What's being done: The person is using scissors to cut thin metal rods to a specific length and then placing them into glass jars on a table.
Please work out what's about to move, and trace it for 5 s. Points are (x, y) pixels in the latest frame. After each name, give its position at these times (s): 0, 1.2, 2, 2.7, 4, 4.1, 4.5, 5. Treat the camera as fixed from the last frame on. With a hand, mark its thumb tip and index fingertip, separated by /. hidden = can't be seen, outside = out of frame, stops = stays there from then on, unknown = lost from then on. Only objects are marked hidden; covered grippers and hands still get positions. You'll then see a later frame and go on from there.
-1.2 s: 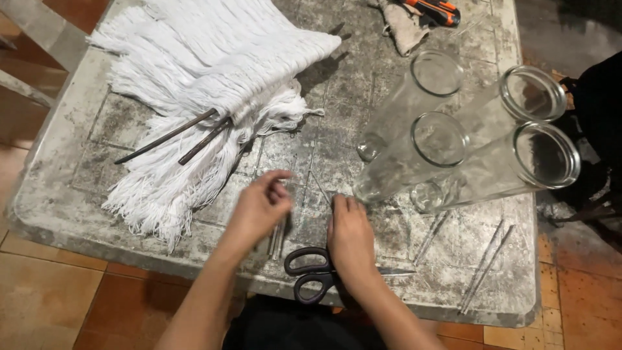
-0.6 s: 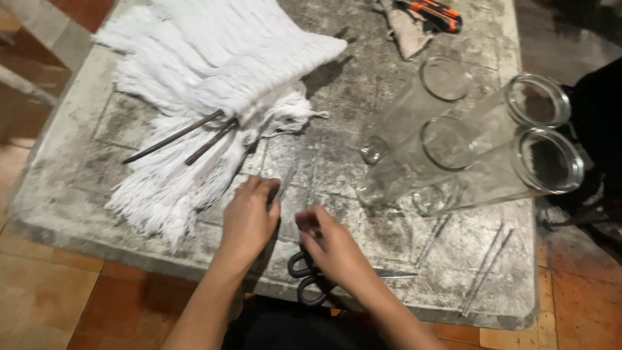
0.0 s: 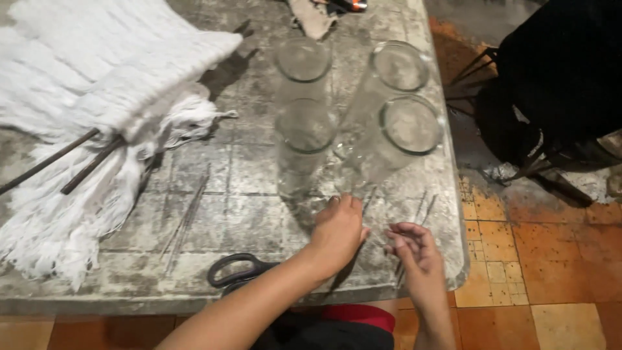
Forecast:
thin metal rod: (366, 206) (370, 249) (381, 262) (381, 261) (378, 278) (380, 279) (388, 269) (397, 252)
thin metal rod: hidden (390, 236) (394, 241) (393, 248) (445, 264) (435, 262) (401, 255) (400, 246)
left hand: (369, 230)/(352, 211) (371, 243)/(373, 234) (380, 252)/(379, 233) (381, 260)/(378, 242) (375, 272)/(375, 256) (377, 274)/(376, 257) (381, 273)/(380, 266) (382, 254)/(376, 249)
right hand: (399, 239)/(400, 226) (390, 226)/(386, 223) (392, 231)/(388, 232) (397, 238)/(393, 238) (442, 254)/(443, 241) (430, 256)/(425, 245) (401, 247)/(418, 220) (386, 252)/(389, 236)

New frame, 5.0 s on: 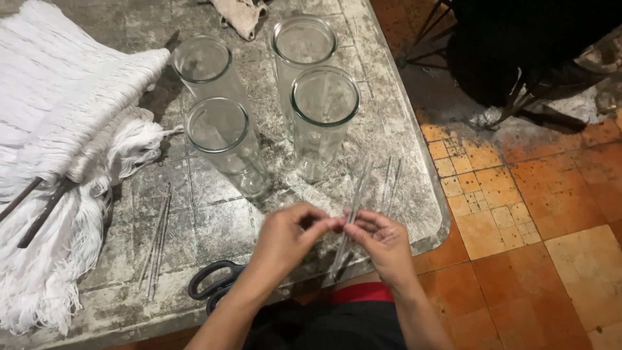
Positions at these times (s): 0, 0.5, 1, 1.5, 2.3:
thin metal rod: (347, 228) (329, 243) (331, 243) (140, 125) hidden
thin metal rod: (351, 222) (331, 243) (333, 243) (148, 126) hidden
left hand: (336, 234)/(331, 230) (333, 227)/(343, 186) (338, 219)/(349, 186) (108, 147)/(28, 119) (257, 221)/(264, 205)
right hand: (346, 230)/(348, 213) (329, 256)/(321, 240) (330, 254)/(321, 238) (352, 211)/(344, 200) (361, 142)/(363, 100)

